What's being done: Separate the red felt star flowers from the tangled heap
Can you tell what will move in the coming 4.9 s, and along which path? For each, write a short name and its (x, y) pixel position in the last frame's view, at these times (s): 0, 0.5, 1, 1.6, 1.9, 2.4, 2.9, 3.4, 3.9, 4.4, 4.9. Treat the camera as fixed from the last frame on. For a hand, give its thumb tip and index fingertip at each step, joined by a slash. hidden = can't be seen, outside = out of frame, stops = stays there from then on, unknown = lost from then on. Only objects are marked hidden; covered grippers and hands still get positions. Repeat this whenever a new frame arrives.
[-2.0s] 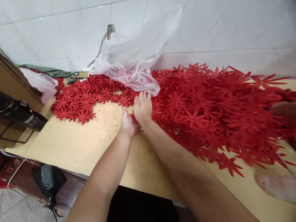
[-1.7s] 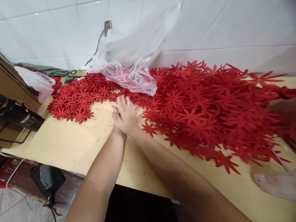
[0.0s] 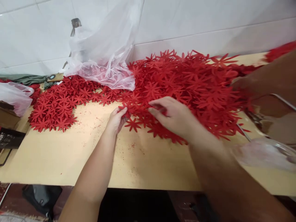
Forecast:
stack of red felt flowers: (127, 109) (129, 106) (128, 108) (132, 105) (132, 105) (132, 108) (133, 109) (131, 108) (132, 106) (133, 108) (131, 109)
left hand: (128, 108)/(127, 108) (126, 105)/(126, 105) (126, 106)/(127, 107) (135, 111)/(135, 109) (135, 111)/(133, 109) (135, 108)/(132, 112) (137, 109)/(133, 111) (132, 106)/(132, 109) (136, 109)/(134, 110) (137, 108)/(134, 110) (136, 111)/(130, 110)
right hand: (149, 108)/(149, 106) (276, 148)/(276, 148) unknown

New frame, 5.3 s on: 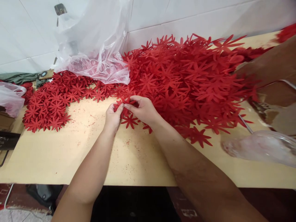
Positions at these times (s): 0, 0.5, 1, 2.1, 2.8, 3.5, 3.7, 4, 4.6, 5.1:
left hand: (124, 103)/(120, 105) (126, 102)/(123, 104) (129, 110)/(125, 105) (130, 106)/(124, 106) (136, 111)/(132, 107) (132, 106)/(129, 107) (131, 105)/(129, 107) (126, 102)/(125, 106) (116, 100)/(120, 102) (118, 102)/(117, 104)
right hand: (123, 105)/(123, 104) (132, 93)/(142, 105) (130, 97)/(135, 104) (133, 93)/(133, 98) (139, 91)/(142, 93) (143, 88)/(146, 81) (136, 91)/(135, 87) (134, 95)/(134, 99) (125, 105)/(124, 107) (134, 94)/(141, 100)

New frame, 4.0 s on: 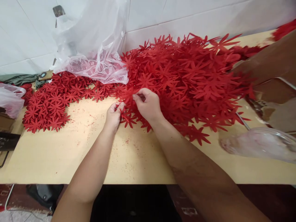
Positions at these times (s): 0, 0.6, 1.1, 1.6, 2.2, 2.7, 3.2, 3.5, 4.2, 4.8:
left hand: (124, 101)/(124, 105) (115, 100)/(119, 101) (117, 102)/(116, 103) (121, 102)/(119, 104) (124, 101)/(122, 104) (126, 102)/(122, 108) (126, 102)/(125, 105) (129, 104)/(127, 106) stops
right hand: (132, 95)/(133, 98) (124, 104)/(123, 106) (133, 94)/(139, 99) (139, 89)/(144, 98) (120, 104)/(122, 102) (139, 90)/(141, 83) (126, 99)/(127, 98) (135, 91)/(136, 84) (133, 91)/(138, 100) (133, 90)/(134, 103)

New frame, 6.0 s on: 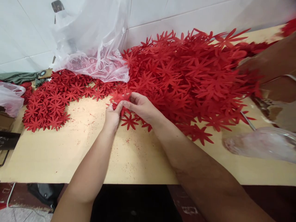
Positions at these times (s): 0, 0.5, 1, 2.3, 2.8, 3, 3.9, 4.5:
left hand: (124, 99)/(123, 103) (125, 101)/(122, 105) (123, 100)/(121, 102) (117, 98)/(116, 99) (119, 100)/(116, 99) (125, 102)/(122, 100) (121, 98)/(118, 102) (123, 100)/(122, 102)
right hand: (121, 102)/(124, 101) (128, 96)/(132, 96) (138, 85)/(144, 97) (126, 95)/(126, 93) (129, 91)/(135, 101) (128, 93)/(133, 102) (126, 97)/(128, 87) (135, 90)/(137, 95)

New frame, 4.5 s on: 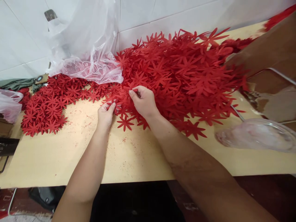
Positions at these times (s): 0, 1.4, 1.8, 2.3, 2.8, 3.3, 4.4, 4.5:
stack of red felt flowers: (114, 101) (113, 100) (114, 100) (96, 97) (112, 100) stops
left hand: (117, 101)/(116, 103) (115, 98)/(114, 104) (123, 101)/(119, 101) (102, 97)/(99, 105) (117, 99)/(116, 104) (122, 102)/(119, 103) (120, 102)/(119, 107) (120, 101)/(118, 108)
right hand: (128, 91)/(130, 95) (131, 87)/(132, 93) (116, 96)/(129, 103) (129, 87)/(133, 91) (115, 101)/(118, 102) (133, 87)/(137, 82) (128, 90)/(131, 83) (119, 98)/(120, 94)

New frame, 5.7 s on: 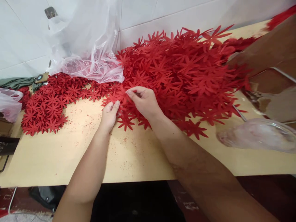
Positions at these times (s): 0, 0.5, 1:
left hand: (120, 99)/(120, 108) (116, 101)/(115, 97) (123, 102)/(123, 102)
right hand: (127, 92)/(127, 96) (145, 82)/(144, 84) (121, 96)/(126, 96)

